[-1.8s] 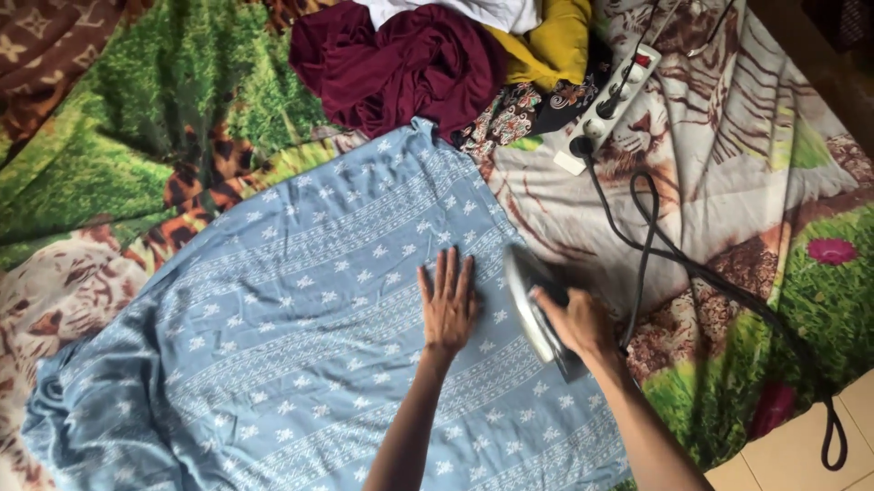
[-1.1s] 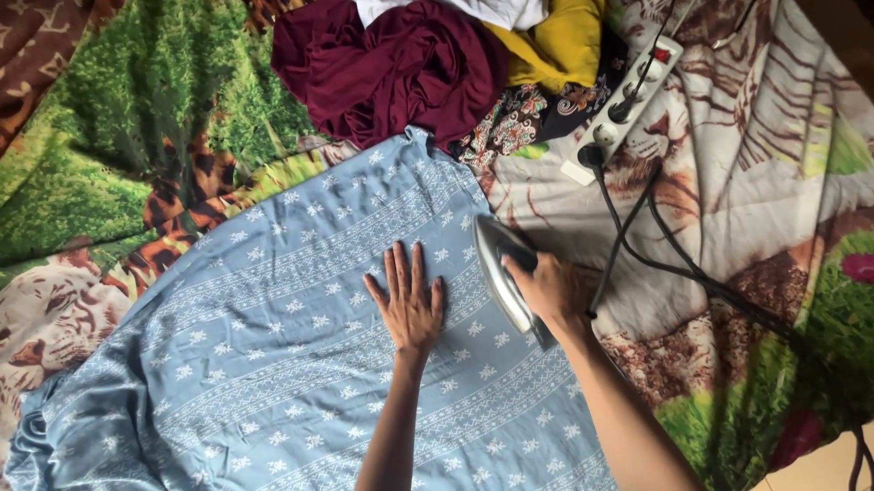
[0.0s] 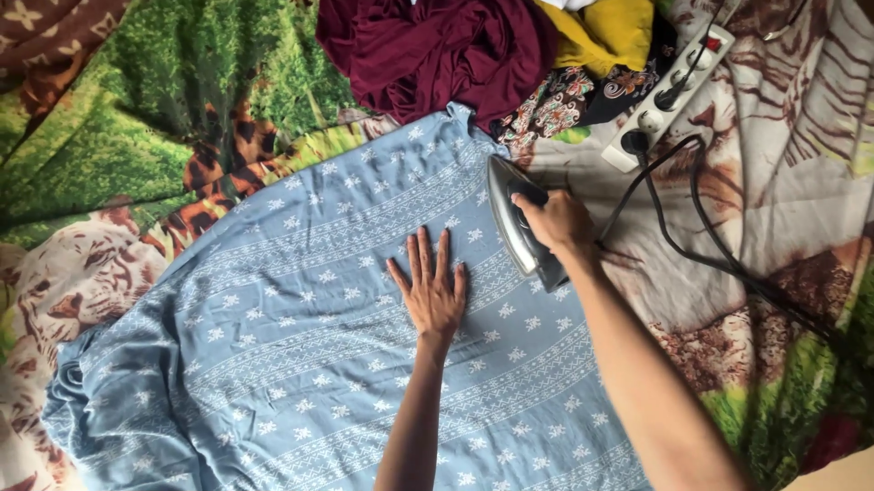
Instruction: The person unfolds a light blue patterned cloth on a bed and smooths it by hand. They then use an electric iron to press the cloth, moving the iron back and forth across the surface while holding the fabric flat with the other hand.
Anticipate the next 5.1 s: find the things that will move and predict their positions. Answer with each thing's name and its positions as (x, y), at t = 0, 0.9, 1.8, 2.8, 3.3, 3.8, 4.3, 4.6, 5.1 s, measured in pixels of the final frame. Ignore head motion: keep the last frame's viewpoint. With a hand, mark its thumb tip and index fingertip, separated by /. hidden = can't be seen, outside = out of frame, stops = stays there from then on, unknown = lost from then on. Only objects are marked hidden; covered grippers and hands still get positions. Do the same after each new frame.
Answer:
electric iron: (526, 220) (457, 205) (429, 195) (415, 189) (472, 180) (490, 196) (511, 180) (519, 192) (497, 306)
left hand: (462, 265)/(446, 231) (397, 208)/(379, 173) (358, 169)/(343, 173) (328, 184)/(317, 174) (412, 194)/(399, 159) (405, 190)/(398, 160) (465, 234)/(454, 196) (461, 228)/(442, 191) (412, 279)/(387, 248)
right hand: (519, 198)/(536, 216) (439, 190)/(471, 197) (425, 189)/(459, 183) (397, 186)/(433, 177) (460, 160)/(494, 166) (472, 177)/(508, 188) (498, 149)/(534, 158) (503, 171)/(531, 187) (469, 305)/(507, 314)

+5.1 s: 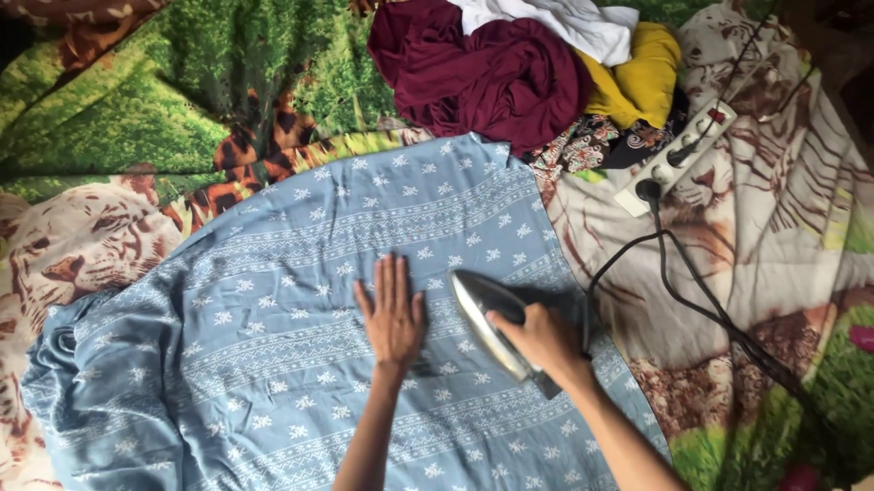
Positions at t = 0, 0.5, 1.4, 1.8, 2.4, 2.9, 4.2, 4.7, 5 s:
electric iron: (504, 327) (495, 328) (492, 314) (426, 283) (428, 281) (427, 266) (519, 277) (454, 407) (431, 381)
left hand: (422, 291)/(401, 257) (411, 307)/(387, 274) (401, 321)/(369, 295) (399, 323)/(362, 301) (380, 297)/(350, 270) (381, 295)/(350, 266) (416, 273)/(394, 240) (370, 356)/(344, 324) (363, 373)/(334, 342)
right hand: (479, 322)/(510, 337) (473, 325)/(503, 329) (478, 310)/(505, 315) (404, 272)/(438, 271) (410, 271)/(441, 282) (413, 250)/(445, 260) (504, 261)/(532, 270) (439, 402)/(467, 387) (418, 372)/(444, 358)

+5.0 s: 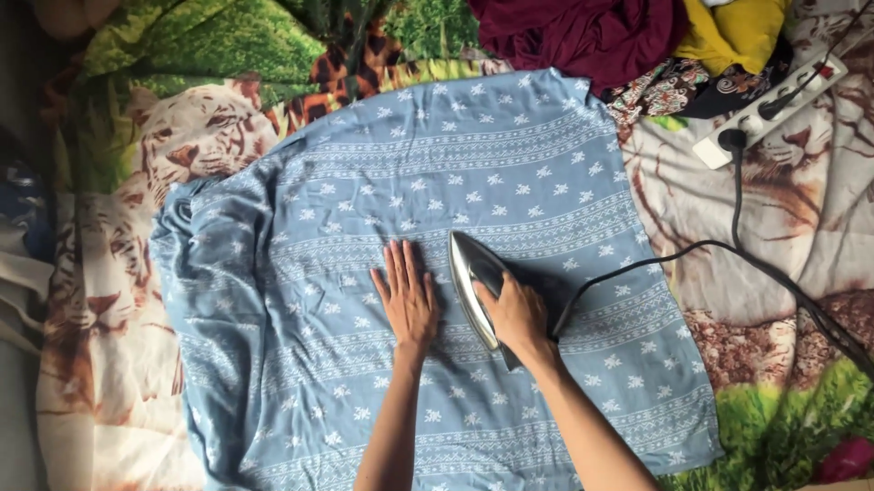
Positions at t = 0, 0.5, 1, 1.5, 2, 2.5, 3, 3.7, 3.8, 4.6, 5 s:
electric iron: (489, 293) (491, 327) (513, 299) (570, 272) (607, 282) (651, 264) (642, 310) (524, 413) (522, 404) (566, 409) (624, 414)
left hand: (428, 275)/(406, 242) (412, 288)/(378, 261) (462, 288)/(443, 257) (508, 294)/(495, 259) (507, 290)/(493, 254) (568, 303)/(564, 266) (538, 302)/(532, 266) (456, 373)/(443, 340) (451, 379)/(440, 346) (513, 390)/(498, 356) (557, 412)/(545, 373)
right hand: (478, 281)/(502, 277) (476, 325)/(500, 327) (506, 287)/(530, 283) (556, 256)/(579, 255) (605, 258)/(627, 265) (648, 239)/(672, 247) (637, 291)/(648, 307) (509, 415)/(536, 402) (508, 402)/(535, 391) (562, 402)/(583, 403) (616, 407)/(637, 413)

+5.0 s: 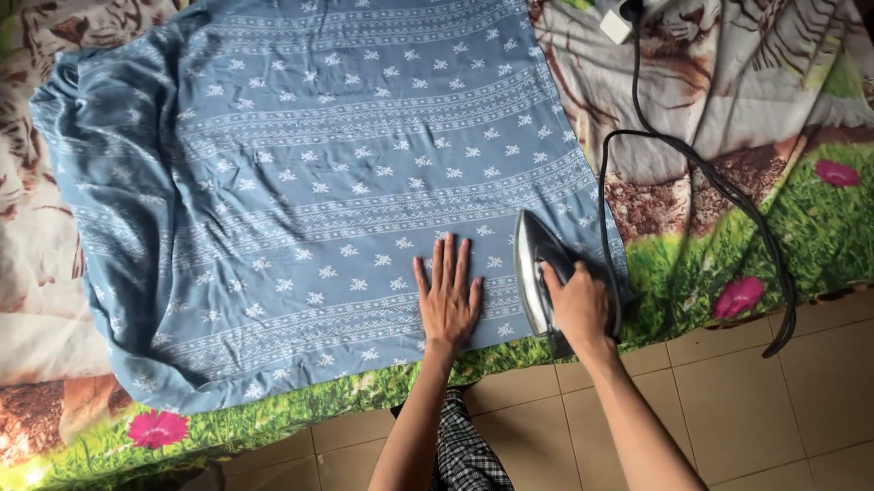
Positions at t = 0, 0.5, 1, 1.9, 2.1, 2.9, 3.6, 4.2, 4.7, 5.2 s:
electric iron: (546, 278) (593, 249) (574, 296) (582, 280) (565, 276) (556, 251) (498, 245) (465, 238) (516, 198) (577, 163)
left hand: (480, 278)/(466, 240) (482, 277)/(468, 239) (448, 303)/(433, 279) (454, 302)/(428, 272) (460, 281)/(439, 245) (461, 263)/(439, 233) (421, 262)/(393, 230) (411, 265)/(376, 235) (457, 212)/(429, 177) (485, 206)/(461, 173)
right hand: (537, 269)/(559, 279) (590, 233)/(609, 245) (580, 322)/(581, 291) (587, 294)/(597, 275) (565, 293)/(572, 263) (552, 253)/(566, 249) (473, 243)/(510, 246) (454, 239)/(481, 236) (503, 187)/(535, 199) (562, 143)/(587, 158)

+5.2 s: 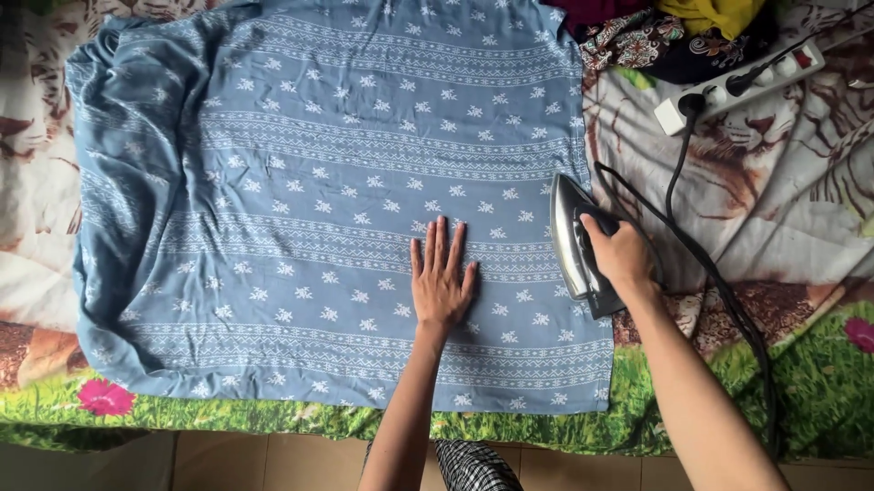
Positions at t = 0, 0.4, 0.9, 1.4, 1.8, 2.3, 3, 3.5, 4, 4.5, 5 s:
electric iron: (586, 244) (530, 270) (363, 249) (370, 175) (376, 172) (382, 111) (378, 116) (346, 84) (342, 82) (347, 80) (422, 99)
left hand: (477, 264)/(463, 224) (401, 254)/(387, 219) (296, 220)/(272, 185) (296, 190)/(276, 149) (319, 168)/(301, 127) (322, 112)/(303, 72) (304, 86)/(287, 51) (301, 87)/(281, 54) (301, 87)/(281, 54) (302, 86)/(283, 53) (373, 81)/(359, 39)
right hand: (575, 221)/(599, 240) (518, 265)/(540, 279) (348, 243)/(384, 249) (352, 158)/(386, 182) (363, 160)/(401, 177) (364, 97)/(403, 103) (357, 112)/(395, 126) (329, 73)/(371, 92) (329, 70)/(368, 90) (331, 67)/(373, 83) (409, 78)/(444, 91)

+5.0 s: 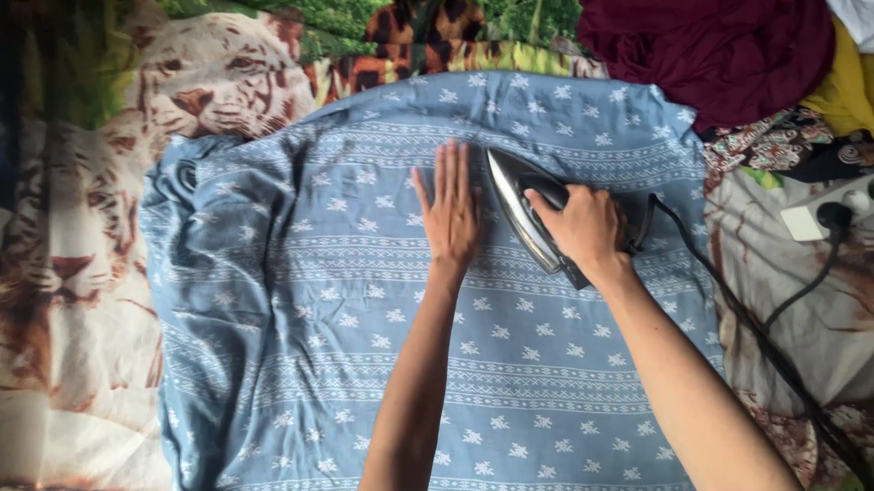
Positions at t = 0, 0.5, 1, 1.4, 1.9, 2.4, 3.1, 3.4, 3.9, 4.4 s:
electric iron: (537, 214) (595, 214) (523, 163) (494, 138) (485, 122) (515, 122) (575, 144) (530, 119) (516, 114) (569, 169)
light blue patterned cloth: (434, 293) (434, 293) (434, 275) (434, 264) (433, 255) (427, 250) stops
left hand: (476, 188)/(463, 145) (489, 190)/(475, 150) (404, 105)/(398, 77) (412, 98)/(414, 84) (405, 77)/(407, 70) (430, 99)/(435, 77) (464, 116)/(460, 72) (439, 105)/(444, 62) (444, 119)/(438, 72) (442, 132)/(430, 88)
right hand: (526, 196)/(558, 202) (583, 192)/(603, 207) (517, 156)/(562, 164) (488, 129)/(528, 140) (476, 106)/(519, 120) (503, 106)/(545, 124) (564, 126)/(590, 144) (525, 104)/(564, 118) (498, 104)/(531, 111) (557, 143)/(574, 177)

